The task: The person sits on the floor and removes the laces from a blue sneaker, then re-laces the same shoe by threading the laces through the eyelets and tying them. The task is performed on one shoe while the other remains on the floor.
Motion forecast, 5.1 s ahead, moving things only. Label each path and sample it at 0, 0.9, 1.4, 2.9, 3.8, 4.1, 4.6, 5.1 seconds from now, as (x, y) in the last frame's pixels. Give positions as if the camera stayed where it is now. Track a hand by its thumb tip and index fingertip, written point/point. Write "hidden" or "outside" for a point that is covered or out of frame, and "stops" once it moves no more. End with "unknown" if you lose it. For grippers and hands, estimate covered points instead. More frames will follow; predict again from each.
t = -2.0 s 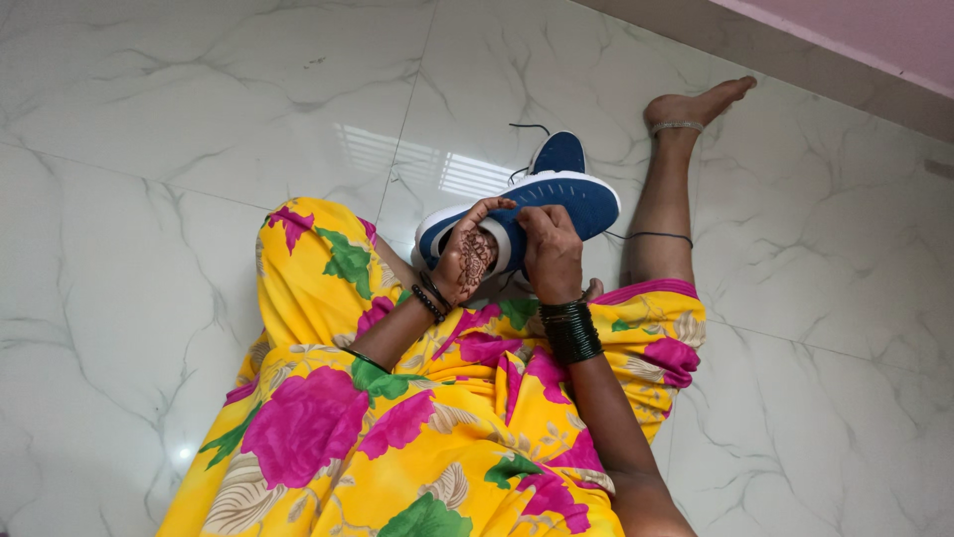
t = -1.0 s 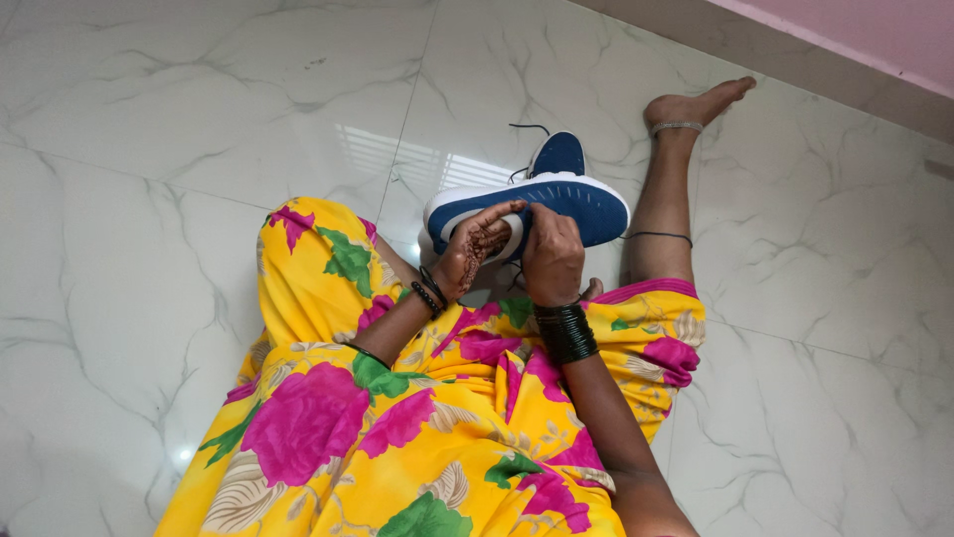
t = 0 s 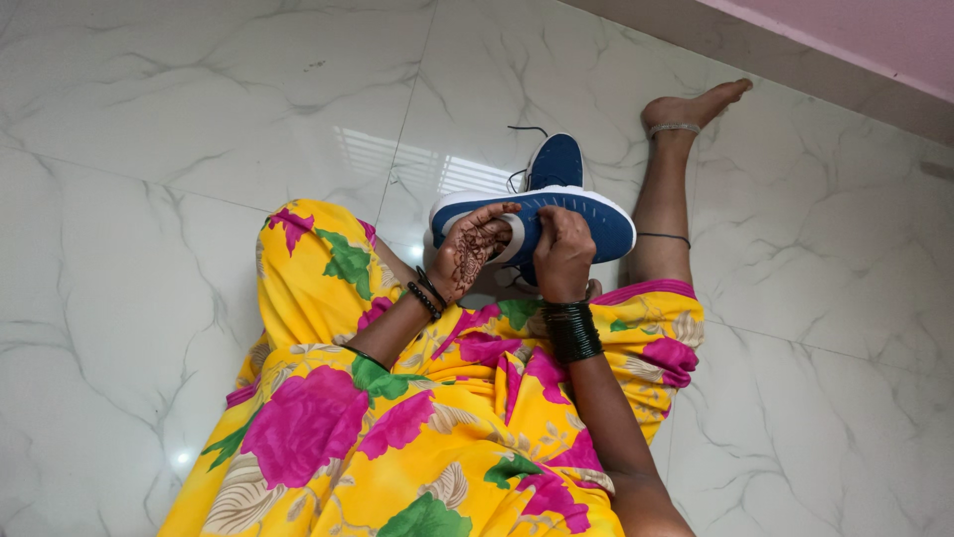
blue sneaker with white sole: (532, 225) (535, 225) (535, 226) (542, 222) (531, 202) (515, 190) (518, 174) (520, 176)
dark blue shoelace: (535, 257) (535, 254) (535, 254) (537, 243) (494, 231) (471, 253) (510, 195) (510, 206)
left hand: (485, 220)/(512, 206) (490, 216)/(517, 204) (490, 217)/(515, 204) (496, 228)/(525, 208) (474, 227)/(512, 186) (479, 217)/(501, 175) (466, 216)/(491, 168) (470, 215)/(497, 176)
right hand: (549, 216)/(546, 211) (546, 222)/(544, 216) (546, 228)/(538, 217) (544, 221)/(546, 223) (458, 311)/(453, 306) (410, 427)/(401, 402) (504, 232)/(521, 224) (494, 258)/(503, 247)

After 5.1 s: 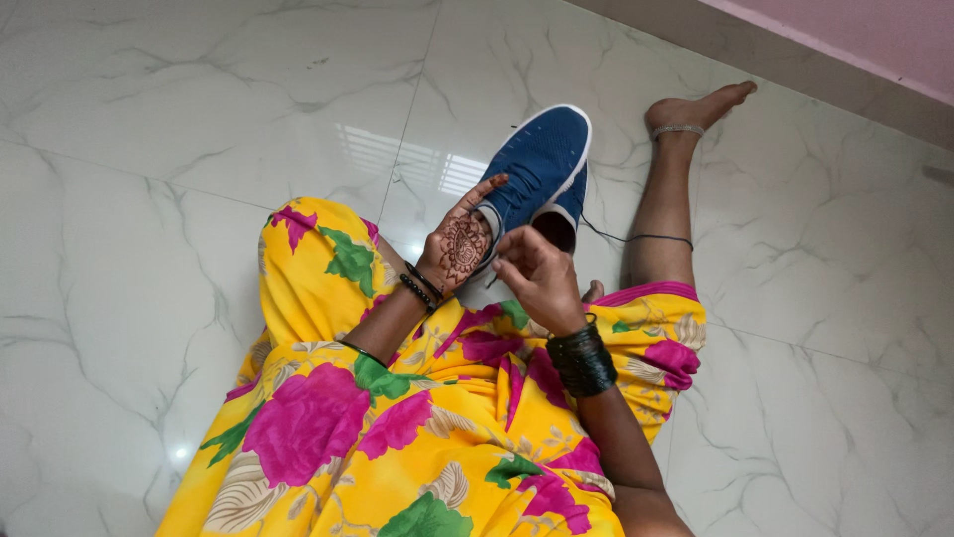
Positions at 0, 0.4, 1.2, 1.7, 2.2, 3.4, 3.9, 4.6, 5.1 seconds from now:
blue sneaker with white sole: (522, 179) (503, 171) (530, 197) (533, 207) (531, 207) (534, 206) (533, 212) (535, 208) (529, 200)
dark blue shoelace: (511, 209) (523, 207) (549, 203) (539, 208) (543, 211) (546, 210) (539, 212) (540, 214) (532, 205)
left hand: (471, 218)/(499, 179) (464, 215)/(490, 169) (453, 226)/(508, 211) (452, 235)/(518, 206) (488, 211)/(525, 204) (486, 213)/(521, 206) (481, 215)/(522, 207) (494, 214)/(522, 199) (489, 219)/(515, 203)
right hand: (495, 261)/(504, 249) (578, 262)/(575, 248) (605, 212)/(602, 203) (543, 223)/(542, 220) (539, 225)/(541, 221) (543, 226)/(537, 220) (531, 231)/(535, 226) (525, 236)/(529, 226) (518, 243)/(515, 228)

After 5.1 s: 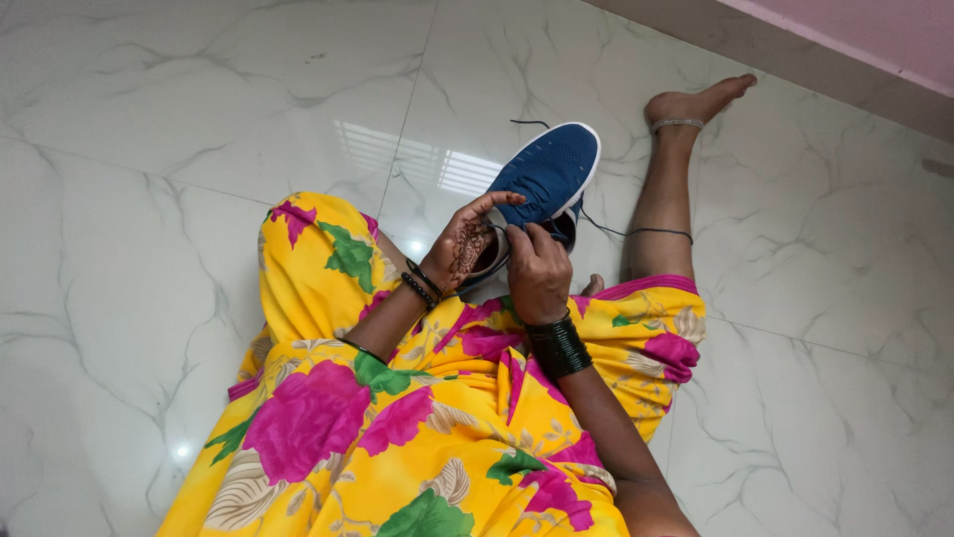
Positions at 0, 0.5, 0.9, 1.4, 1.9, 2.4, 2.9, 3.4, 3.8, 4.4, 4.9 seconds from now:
blue sneaker with white sole: (529, 197) (527, 195) (527, 191) (499, 170) (466, 192) (466, 201) stops
dark blue shoelace: (532, 201) (531, 198) (530, 196) (501, 206) (501, 201) (493, 189) (477, 206) (487, 213) (488, 202) stops
left hand: (488, 216)/(514, 199) (487, 212)/(515, 197) (489, 215)/(516, 197) (474, 204)/(497, 163) (450, 205)/(472, 175) (448, 216)/(492, 188) (451, 224)/(495, 188) (469, 225)/(510, 188) (466, 244)/(495, 207) (459, 197)/(491, 200) (458, 202)/(488, 195)
right hand: (518, 240)/(515, 225) (516, 231)/(527, 217) (521, 229)/(522, 217) (509, 290)/(509, 293) (546, 216)/(542, 214) (516, 188)/(515, 177) (495, 234)/(505, 231) (502, 223)/(503, 222) (494, 201)/(493, 203) (510, 217)/(510, 204) (490, 222)/(493, 209)

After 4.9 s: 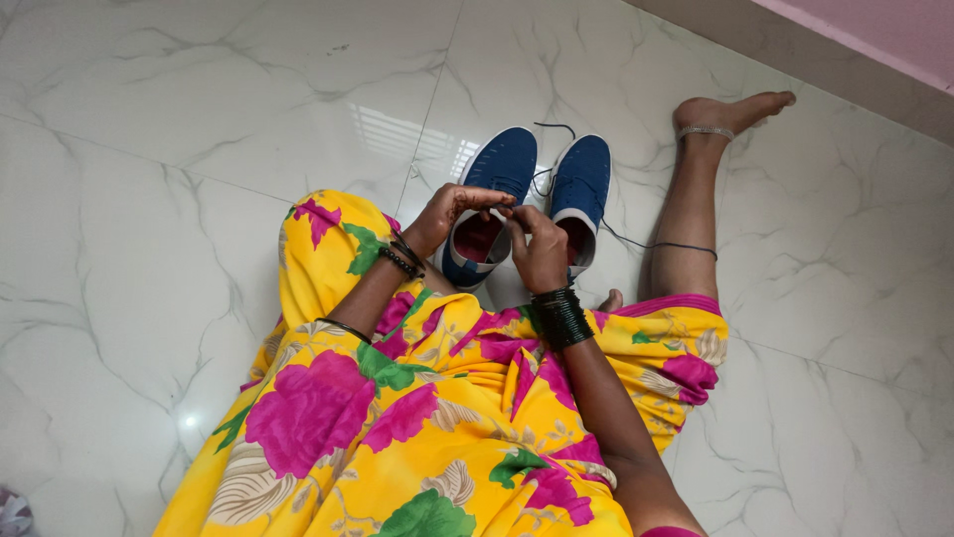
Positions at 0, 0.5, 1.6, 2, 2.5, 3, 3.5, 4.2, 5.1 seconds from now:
dark blue shoelace: (510, 204) (498, 195) (493, 193) (496, 199) (499, 208) (499, 203) (498, 204) (498, 208) (499, 177)
left hand: (479, 204)/(510, 198) (438, 199)/(473, 174) (446, 207)/(470, 192) (459, 224)/(478, 217) (476, 198)/(497, 203) (472, 216)/(495, 223) (473, 206)/(498, 212) (476, 213)/(496, 214) (444, 197)/(475, 183)
right hand: (510, 225)/(514, 212) (606, 232)/(598, 225) (516, 221)/(518, 221) (516, 223)/(518, 219) (508, 223)/(512, 222) (508, 214)/(506, 207) (503, 216)/(503, 193) (503, 221)/(508, 213) (514, 233)/(526, 222)

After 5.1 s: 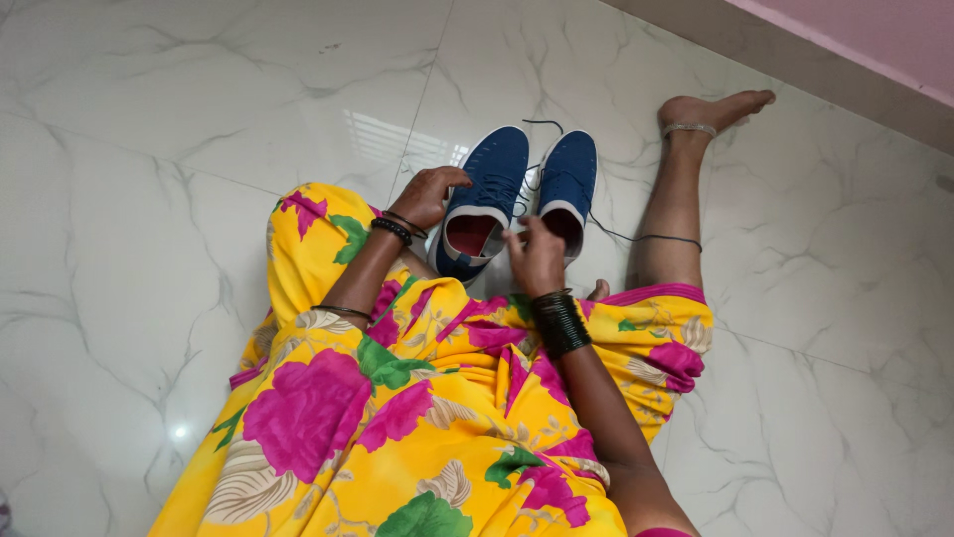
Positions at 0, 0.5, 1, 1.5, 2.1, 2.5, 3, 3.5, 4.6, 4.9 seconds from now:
blue sneaker with white sole: (481, 201) (467, 182) stops
blue sneaker with white sole: (562, 206) (561, 206) (546, 218) (546, 216) (551, 209) (550, 231) (554, 233) (552, 232) (548, 240) (548, 242)
dark blue shoelace: (566, 182) (566, 182) (569, 215) (572, 230) (638, 239) (647, 271) (598, 254) (568, 242) (556, 224) (564, 229)
left hand: (437, 196)/(469, 182) (443, 208)/(476, 185) (503, 224)/(536, 220) (538, 195)/(553, 179) (486, 237)/(522, 169) (497, 222)/(517, 188) (474, 253)/(532, 201) (499, 243)/(539, 203) (504, 241)/(542, 209) (484, 252)/(545, 209)
right hand: (508, 233)/(520, 221) (547, 222)/(569, 200) (567, 235)/(575, 236) (562, 232)/(564, 233) (882, 271)/(862, 272) (943, 334)/outside (656, 230)/(663, 198) (604, 227)/(583, 214) (563, 217)/(563, 208) (594, 206)/(594, 200)

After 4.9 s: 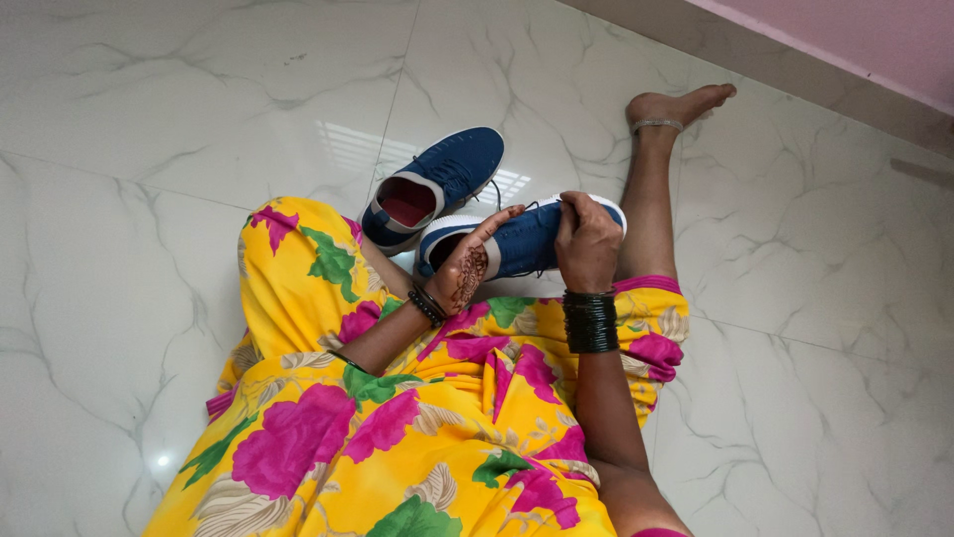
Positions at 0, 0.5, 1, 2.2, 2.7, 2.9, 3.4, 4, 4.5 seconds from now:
blue sneaker with white sole: (522, 239) (519, 241) (516, 242) (523, 238) (524, 232) (534, 227) (516, 218) (519, 227) (514, 236)
dark blue shoelace: (538, 225) (535, 228) (534, 227) (526, 233) (520, 230) (525, 218) (457, 318) (462, 313) (509, 221)
left hand: (459, 252)/(518, 206) (457, 253)/(515, 206) (468, 248)/(517, 208) (484, 239)/(518, 205) (464, 246)/(511, 197) (456, 247)/(513, 197) (482, 235)/(506, 191) (487, 235)/(507, 199) (490, 239)/(521, 250)
right hand: (565, 201)/(566, 194) (550, 221)/(549, 218) (544, 222)/(543, 220) (540, 225)/(542, 221) (534, 230)/(523, 212) (505, 243)/(501, 234) (440, 528)/(419, 513) (403, 423)/(386, 412) (507, 204)/(516, 199)

